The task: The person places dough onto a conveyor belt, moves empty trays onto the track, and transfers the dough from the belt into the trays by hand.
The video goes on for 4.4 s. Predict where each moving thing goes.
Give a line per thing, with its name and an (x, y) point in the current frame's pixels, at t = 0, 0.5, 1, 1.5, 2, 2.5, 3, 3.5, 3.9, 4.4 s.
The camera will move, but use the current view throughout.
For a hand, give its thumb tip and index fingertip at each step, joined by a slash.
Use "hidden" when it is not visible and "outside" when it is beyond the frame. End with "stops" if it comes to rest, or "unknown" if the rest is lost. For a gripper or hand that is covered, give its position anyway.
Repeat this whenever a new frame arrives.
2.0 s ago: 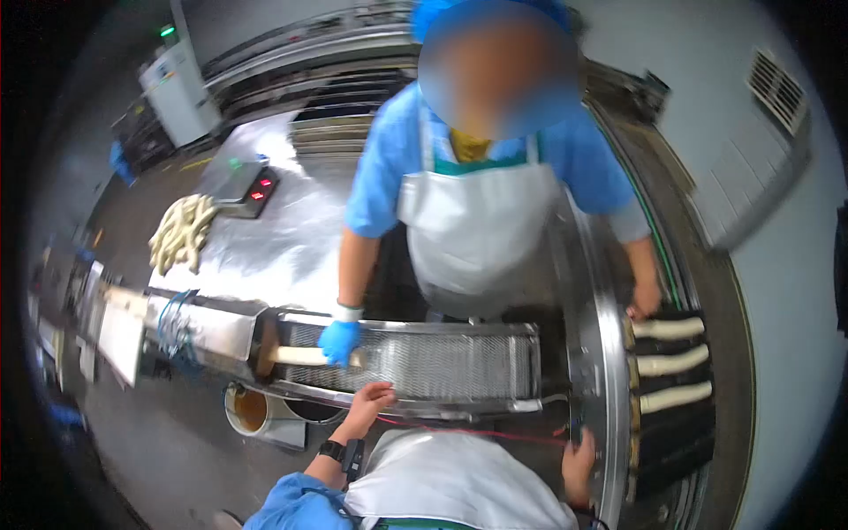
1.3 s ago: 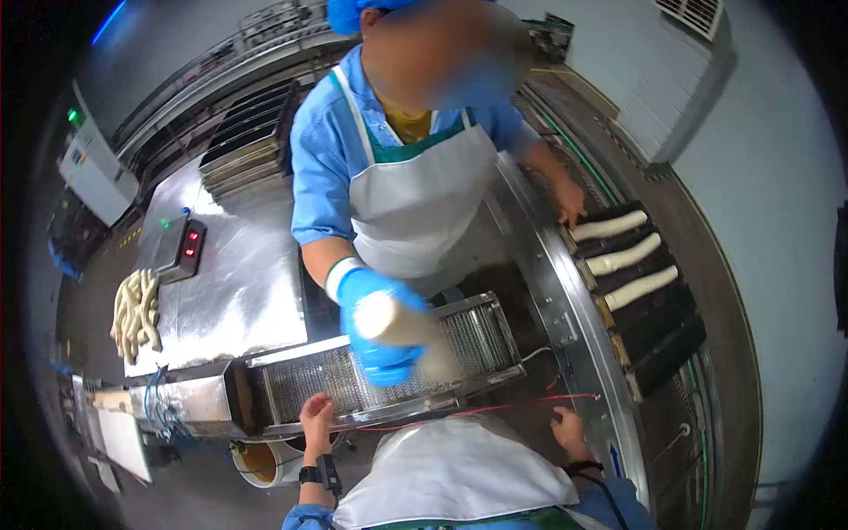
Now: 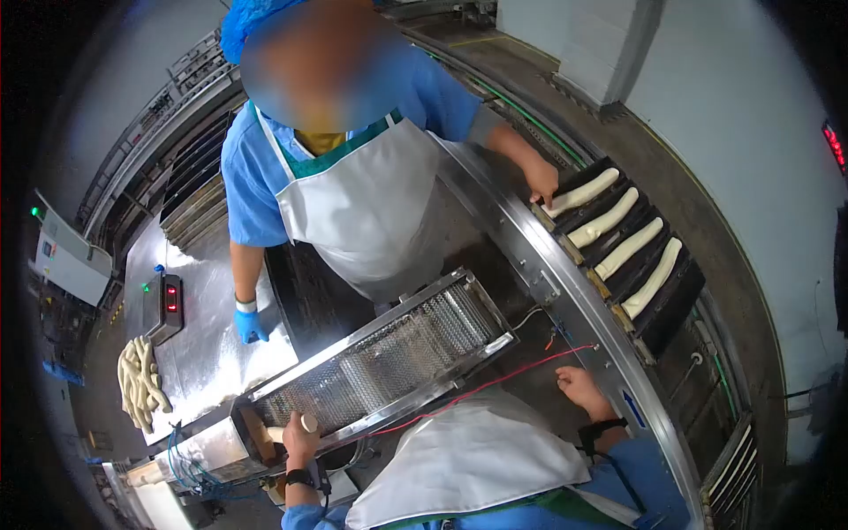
pale dough log: (286, 431) (374, 382) (666, 265) (714, 285) (728, 300) (655, 256) stops
left hand: (319, 426)/(302, 415) (442, 357)/(428, 342) (499, 352)/(498, 335) (410, 383)/(408, 378) (425, 401)/(424, 397) (403, 417)/(400, 413) (390, 418)/(388, 413) (404, 411)/(402, 407) (391, 434)/(390, 429) (370, 434)/(369, 429)
right hand: (557, 382)/(557, 371) (479, 354)/(471, 342) (586, 310)/(585, 259) (664, 310)/(661, 308) (646, 315)/(655, 301) (595, 258)/(608, 245) (660, 299)/(682, 282) (685, 368)/(704, 370) (646, 382)/(675, 375) (579, 406)/(598, 384)

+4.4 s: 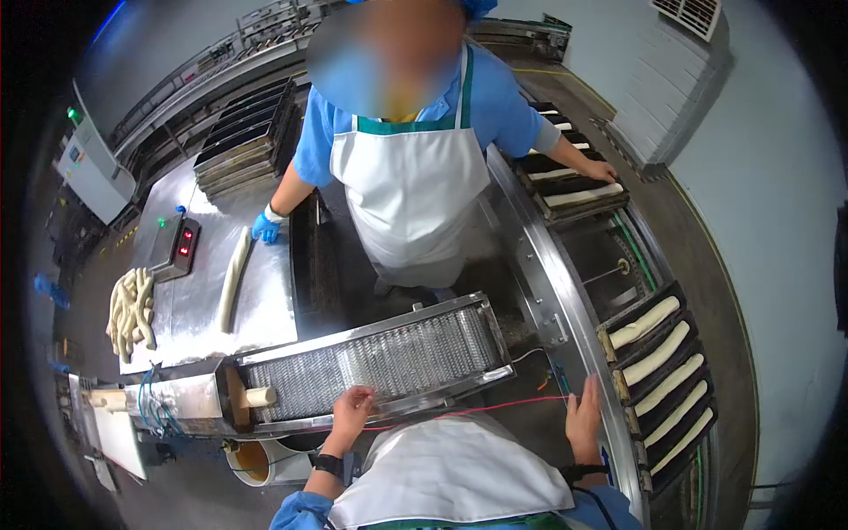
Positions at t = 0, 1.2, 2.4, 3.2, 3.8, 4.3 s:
pale dough log: (258, 396) (286, 392) (358, 397) (393, 416) (335, 408) (295, 411)
pale dough log: hidden hidden (219, 415) (219, 415) (219, 415) (235, 390)
left hand: (370, 398)/(370, 393) (335, 383)/(332, 378) (400, 399)/(403, 376) (352, 428)/(343, 417) (277, 424)/(276, 419) (248, 420)/(248, 413)
right hand: (572, 396)/(591, 377) (542, 438)/(542, 441) (461, 382)/(456, 364) (476, 400)/(471, 390) (432, 393)/(430, 382) (364, 415)/(357, 401)

